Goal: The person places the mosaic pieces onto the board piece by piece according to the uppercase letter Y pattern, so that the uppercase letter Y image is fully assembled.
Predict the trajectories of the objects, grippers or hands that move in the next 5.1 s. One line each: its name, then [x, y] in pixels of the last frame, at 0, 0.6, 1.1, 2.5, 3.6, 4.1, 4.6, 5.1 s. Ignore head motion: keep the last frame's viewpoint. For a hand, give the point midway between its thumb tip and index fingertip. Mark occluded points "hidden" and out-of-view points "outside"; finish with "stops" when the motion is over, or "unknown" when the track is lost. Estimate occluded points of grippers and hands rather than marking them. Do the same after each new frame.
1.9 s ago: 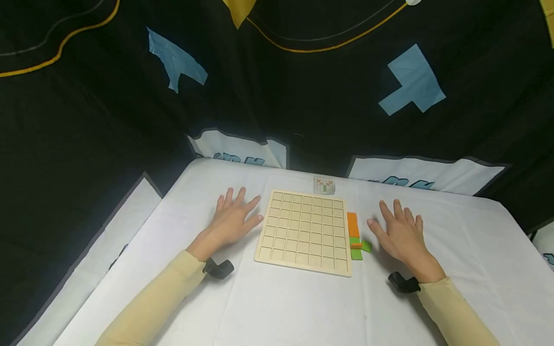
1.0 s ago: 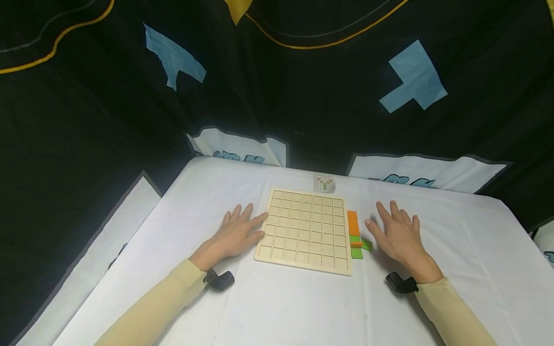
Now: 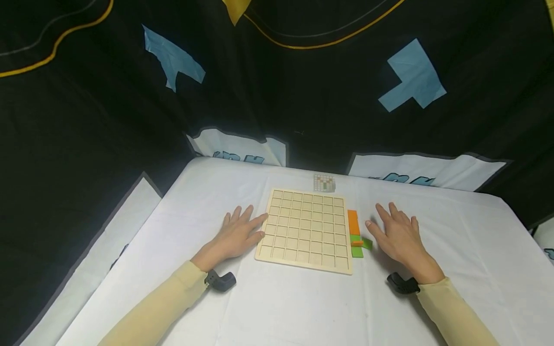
green square tile: [368, 244] [368, 244] hidden [369, 242] [362, 234] [341, 232] [322, 234] [308, 237]
right hand: [365, 213] [360, 219] [356, 229] [356, 244] [354, 233] [334, 231] [316, 233] [302, 238]

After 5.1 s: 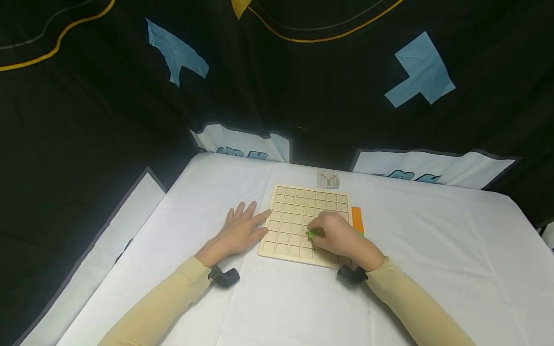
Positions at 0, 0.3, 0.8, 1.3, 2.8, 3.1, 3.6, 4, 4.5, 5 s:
right hand: [305, 235] [300, 239] [299, 241] [299, 241] [329, 217] [344, 218] [361, 222] [356, 225] [353, 229] [349, 234]

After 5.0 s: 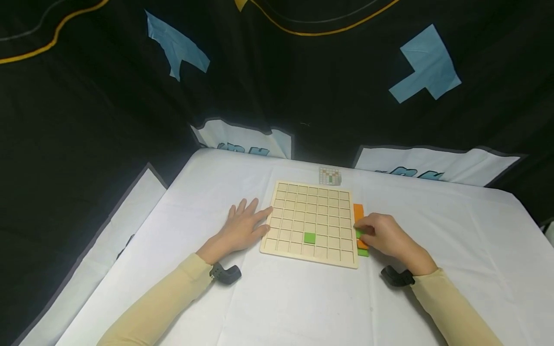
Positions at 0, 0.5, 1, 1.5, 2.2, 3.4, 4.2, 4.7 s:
green square tile: [359, 234] [360, 235] [360, 235] [360, 235] [361, 233] [332, 226] [315, 227] [312, 227]
right hand: [350, 231] [350, 233] [350, 234] [351, 234] [351, 232] [324, 224] [308, 227] [305, 226]

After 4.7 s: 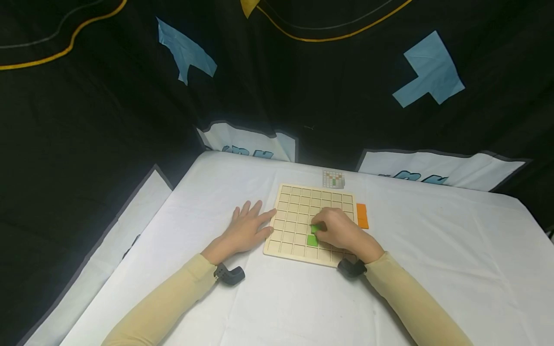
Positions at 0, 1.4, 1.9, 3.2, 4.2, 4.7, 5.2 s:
right hand: [308, 228] [305, 228] [305, 228] [306, 229] [340, 224] [357, 233] [362, 243]

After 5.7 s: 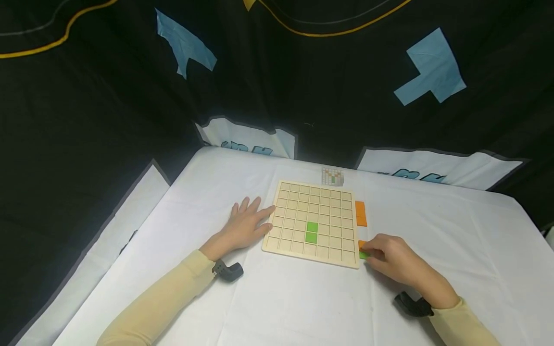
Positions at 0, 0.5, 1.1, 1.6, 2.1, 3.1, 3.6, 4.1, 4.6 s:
green square tile: [364, 256] [364, 254] [364, 253] [364, 253] [365, 253] [366, 251] [363, 246] [356, 238] [344, 230]
right hand: [357, 252] [355, 253] [354, 251] [353, 252] [354, 252] [355, 250] [355, 243] [347, 238] [335, 228]

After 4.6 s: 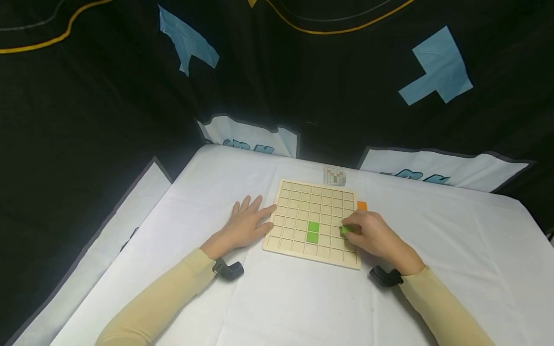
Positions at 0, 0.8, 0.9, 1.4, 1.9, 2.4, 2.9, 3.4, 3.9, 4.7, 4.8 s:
green square tile: [345, 231] [325, 216] [323, 215] [315, 215] stops
right hand: [337, 228] [316, 215] [314, 214] [306, 213] [305, 214] [305, 214] [305, 214] [306, 214] [307, 214] [329, 212] [336, 213]

